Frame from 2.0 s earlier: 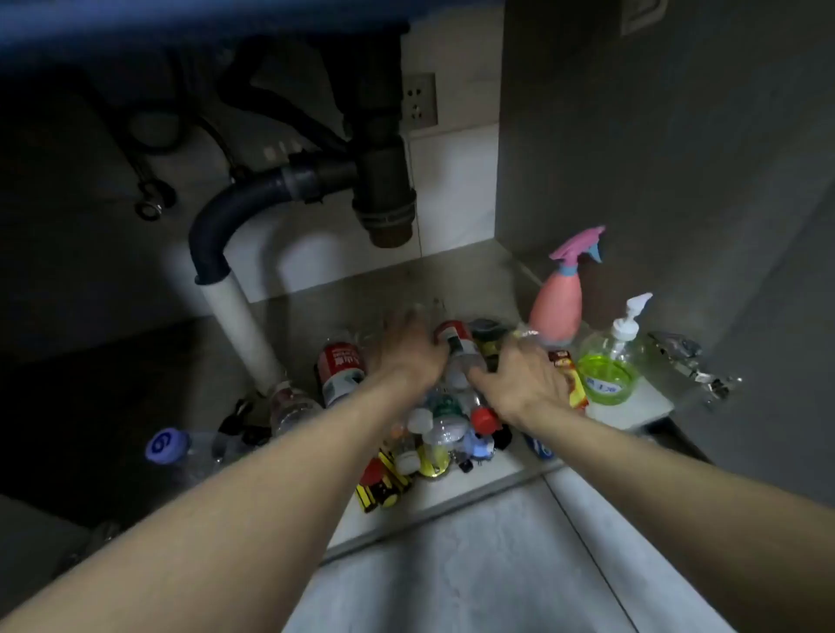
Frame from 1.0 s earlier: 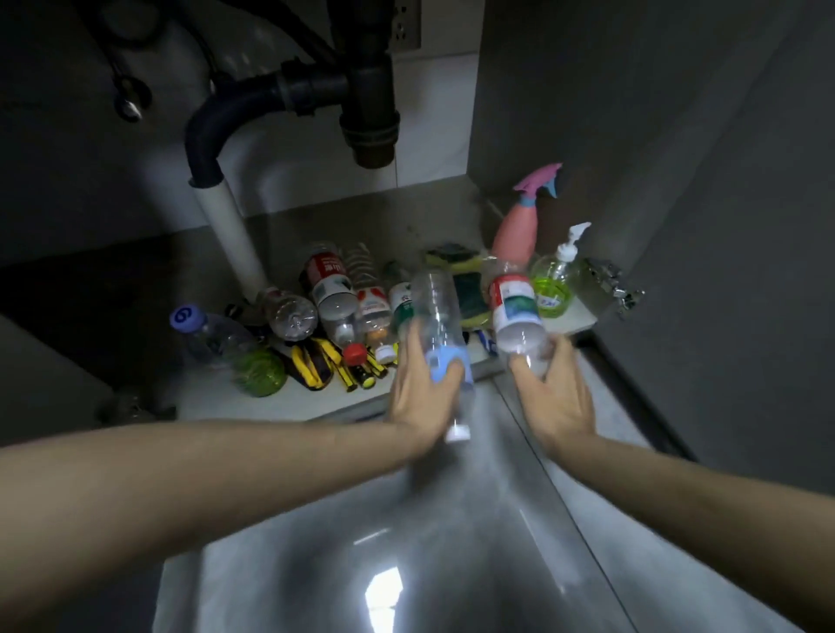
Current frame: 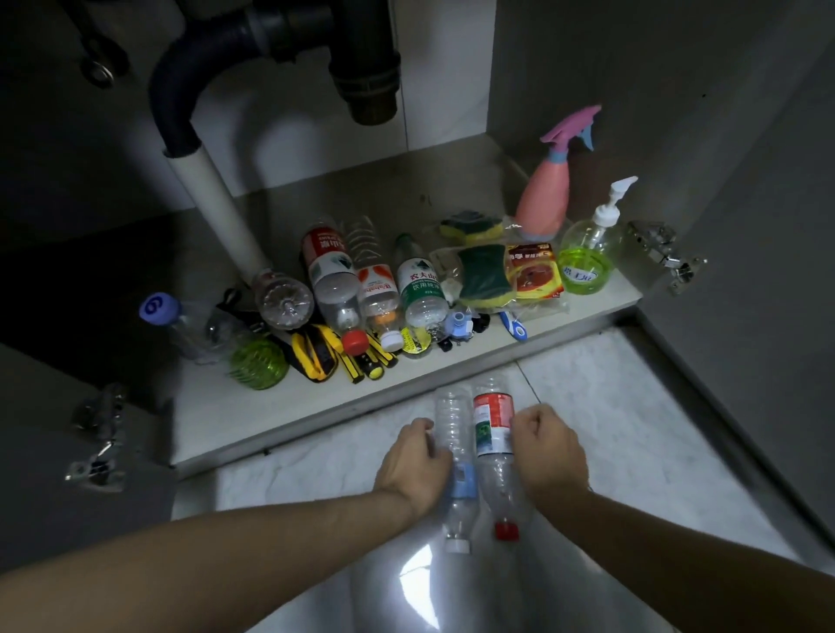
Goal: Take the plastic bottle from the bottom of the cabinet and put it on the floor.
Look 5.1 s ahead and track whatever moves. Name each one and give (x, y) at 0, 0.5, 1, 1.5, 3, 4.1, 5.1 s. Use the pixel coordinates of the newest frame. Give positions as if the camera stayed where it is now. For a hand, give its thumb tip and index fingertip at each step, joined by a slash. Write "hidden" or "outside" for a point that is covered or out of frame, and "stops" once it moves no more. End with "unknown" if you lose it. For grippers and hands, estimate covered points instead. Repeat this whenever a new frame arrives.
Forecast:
clear bottle with blue label: (457, 463) (426, 466) stops
red-capped bottle with red label: (496, 450) (466, 449) stops
red-capped bottle with landscape label: (280, 298) (280, 298) (283, 284) (310, 292) (381, 486) (375, 491) (375, 491)
red-capped bottle with red label: (334, 278) (334, 278) (330, 268) (383, 274) (527, 459) (507, 465) (507, 465)
purple-capped bottle with green liquid: (215, 339) (215, 339) (215, 339) (215, 339) (215, 339) (214, 338) (302, 468)
green-capped bottle with green and white label: (419, 282) (419, 282) (419, 282) (419, 282) (419, 282) (407, 280) (470, 389)
left hand: (445, 442)/(442, 435) (277, 325)/(272, 303) (314, 268)/(295, 278) (316, 325)/(292, 285) (402, 535)/(359, 476) (259, 340)/(205, 333) (342, 481)/(293, 461)
right hand: (518, 414)/(518, 431) (364, 279)/(388, 262) (330, 328)/(356, 278) (403, 319)/(416, 283) (526, 498)/(538, 471) (399, 310)/(426, 269) (470, 458)/(488, 400)

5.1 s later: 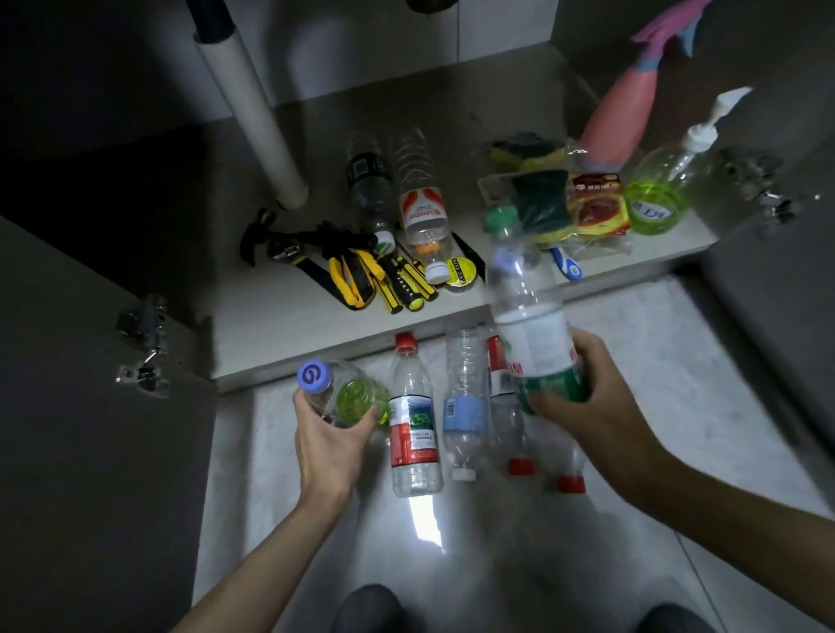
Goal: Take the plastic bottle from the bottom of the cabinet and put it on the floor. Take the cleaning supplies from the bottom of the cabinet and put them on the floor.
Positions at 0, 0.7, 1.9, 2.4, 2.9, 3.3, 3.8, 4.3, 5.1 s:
green-capped bottle with green and white label: (532, 324) (604, 381) (594, 387) stops
clear bottle with white and orange label: (421, 204) (421, 204) (417, 158) (261, 243) (275, 249) (404, 198) (596, 467) (546, 525) (543, 515)
white-capped bottle with dark green label: (370, 185) (370, 185) (370, 185) (366, 178) (372, 156) (546, 172) (691, 398) (638, 391) (634, 391)
left hand: (382, 409)/(333, 386) (374, 456)/(339, 434) (441, 188)/(396, 146) (289, 257)/(230, 233) (296, 265)/(246, 231) (426, 241)/(375, 176) (588, 514)/(590, 432) (531, 568)/(549, 494) (542, 421)/(548, 374)
right hand: (522, 395)/(545, 338) (582, 428)/(623, 401) (520, 242)/(514, 217) (355, 197)/(383, 182) (354, 178)/(391, 165) (546, 188)/(571, 168) (673, 432)/(712, 401) (625, 424)/(659, 399) (652, 343)/(651, 324)

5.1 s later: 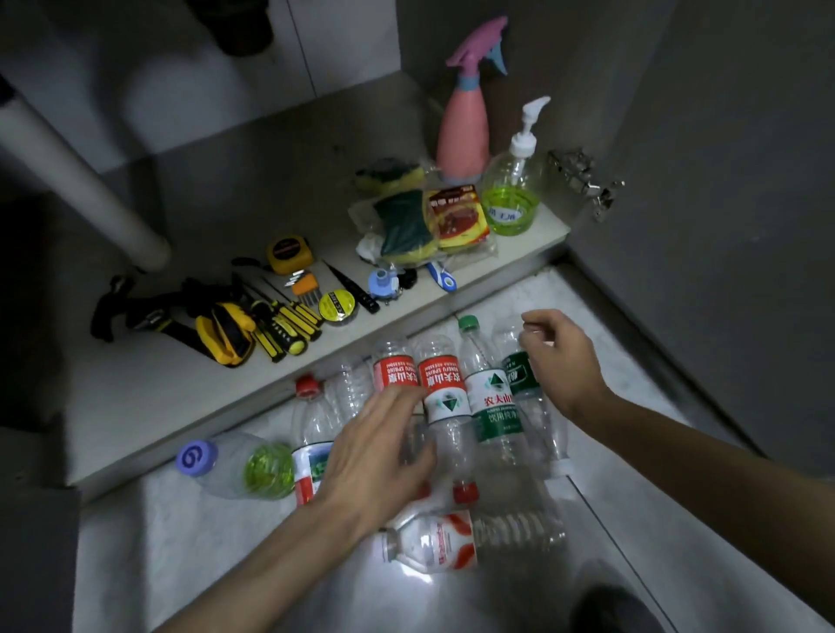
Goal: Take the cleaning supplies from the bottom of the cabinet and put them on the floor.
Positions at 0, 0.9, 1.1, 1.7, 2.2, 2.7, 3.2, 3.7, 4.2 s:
bagged green and yellow sponge: (404, 224) (380, 195) (338, 168) (331, 192) (474, 329) (514, 414) (495, 411) stops
bagged green and yellow sponge: (390, 176) (390, 176) (390, 176) (389, 109) (590, 326) (606, 406) (605, 421) stops
red and yellow packet: (458, 217) (458, 217) (458, 217) (458, 217) (458, 217) (458, 217) (458, 217) (468, 223) (491, 295)
pump bottle of green soap: (511, 191) (511, 191) (511, 191) (511, 191) (511, 191) (511, 191) (511, 191) (511, 190) (558, 257)
left hand: (433, 440)/(431, 390) (399, 223)/(365, 174) (356, 193)/(330, 151) (352, 220)/(318, 171) (481, 370)/(463, 303) (505, 456)/(507, 390) (490, 301)/(487, 266) (468, 256)/(471, 209) (498, 339)/(488, 280)
right hand: (526, 336)/(524, 318) (431, 137)/(426, 131) (382, 148)/(393, 140) (382, 141)/(405, 102) (583, 361)/(614, 309) (592, 441)/(622, 402) (583, 303)/(579, 278) (506, 148)/(514, 133) (581, 195)/(581, 209)

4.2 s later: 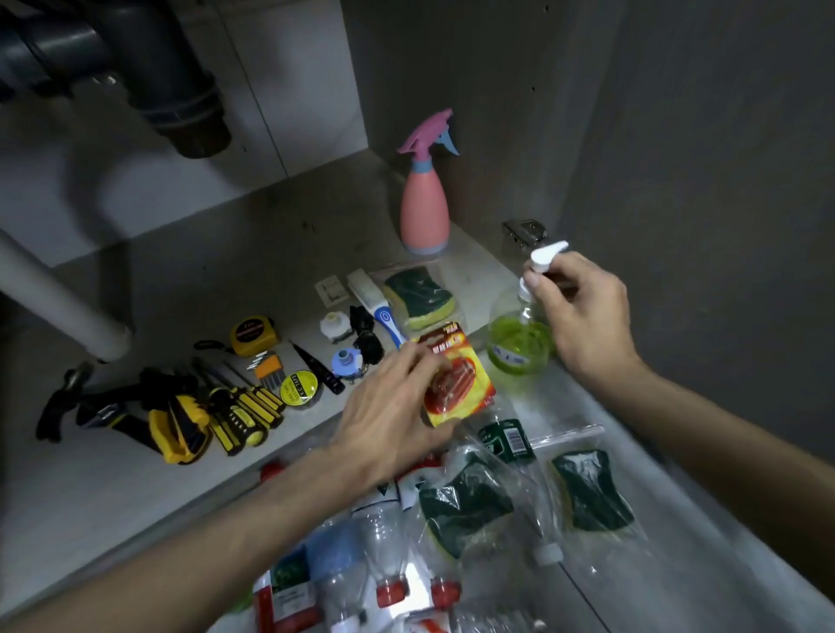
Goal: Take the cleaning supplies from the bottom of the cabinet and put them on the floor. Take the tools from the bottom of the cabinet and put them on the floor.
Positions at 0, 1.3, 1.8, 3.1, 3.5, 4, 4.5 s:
red and yellow packet: (453, 376) (392, 493) (366, 480) stops
pump bottle of green soap: (521, 329) (534, 383) stops
bagged green and yellow sponge: (419, 295) (419, 295) (452, 290) hidden (583, 460) stops
blue and white scrub brush: (380, 309) (380, 309) (364, 300) (375, 489) outside outside outside
left hand: (462, 423)/(449, 359) (397, 458)/(375, 443) (416, 342)/(406, 318) (386, 527)/(388, 552) outside outside (51, 518)/(71, 507)
right hand: (531, 273)/(534, 284) (445, 309)/(439, 298) (442, 317)/(455, 309) (546, 457)/(539, 438) (406, 505)/(395, 493) (375, 478)/(365, 476) (183, 384)/(176, 374)

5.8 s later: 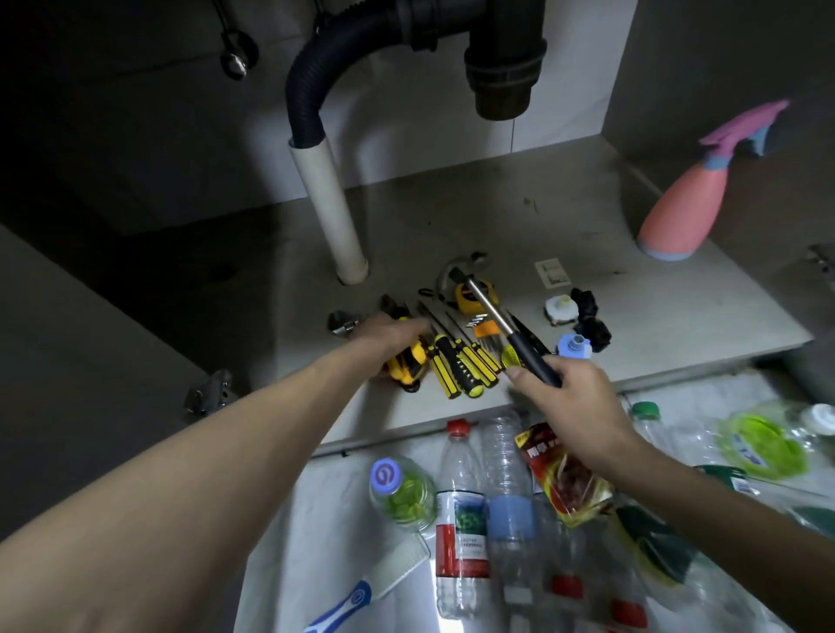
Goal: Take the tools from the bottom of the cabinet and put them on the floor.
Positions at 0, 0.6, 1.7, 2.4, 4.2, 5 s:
claw hammer with black handle: (502, 324) (635, 607) outside outside stops
yellow-handled pliers: (406, 346) (521, 363) outside outside stops
small blue plastic fitting: (574, 347) (574, 347) (574, 347) (574, 347) outside outside
adjustable wrench with black handle: (355, 329) (355, 329) (355, 329) (355, 329) (358, 291) outside
left hand: (433, 327)/(418, 344) (545, 394)/(533, 391) outside (560, 567)/(570, 577) (367, 287)/(371, 295) outside
right hand: (508, 367)/(519, 393) outside outside (701, 524)/(685, 515) outside outside

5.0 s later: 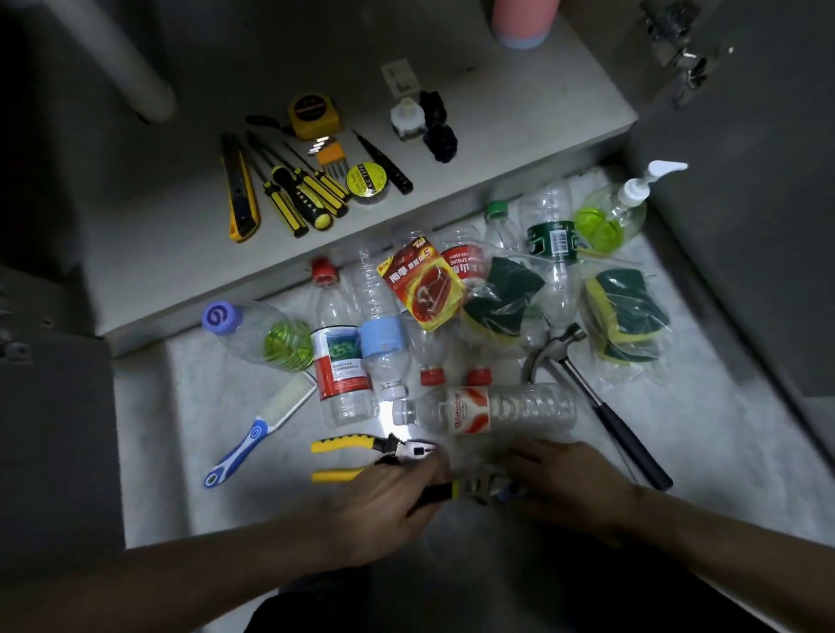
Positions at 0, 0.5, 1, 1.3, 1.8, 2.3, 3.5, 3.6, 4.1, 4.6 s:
adjustable wrench with black handle: (437, 493) hidden hidden hidden hidden hidden (440, 524) stops
yellow and black utility knife: (239, 188) (239, 188) (239, 188) (228, 175) (202, 157) (276, 98) (446, 578) (440, 568) (450, 585) hidden
large black and yellow screwdriver: (299, 196) (299, 196) (299, 196) (283, 183) (287, 171) (488, 223) (562, 510) (552, 511) (529, 492) (529, 492)
left hand: (438, 501)/(439, 482) (461, 427)/(457, 428) (242, 169)/(214, 177) (247, 199)/(224, 207) (221, 172)/(214, 201) (293, 121)/(246, 153) (432, 596)/(431, 569) (425, 580)/(428, 555) (452, 592)/(434, 557) (343, 220)/(331, 221)
right hand: (511, 506)/(500, 474) (483, 325)/(484, 339) (284, 158)/(297, 154) (281, 183)/(286, 164) (289, 190)/(287, 181) (465, 231)/(502, 260) (569, 553)/(587, 552) (556, 547)/(574, 552) (562, 527)/(580, 534) (433, 199)/(434, 209)

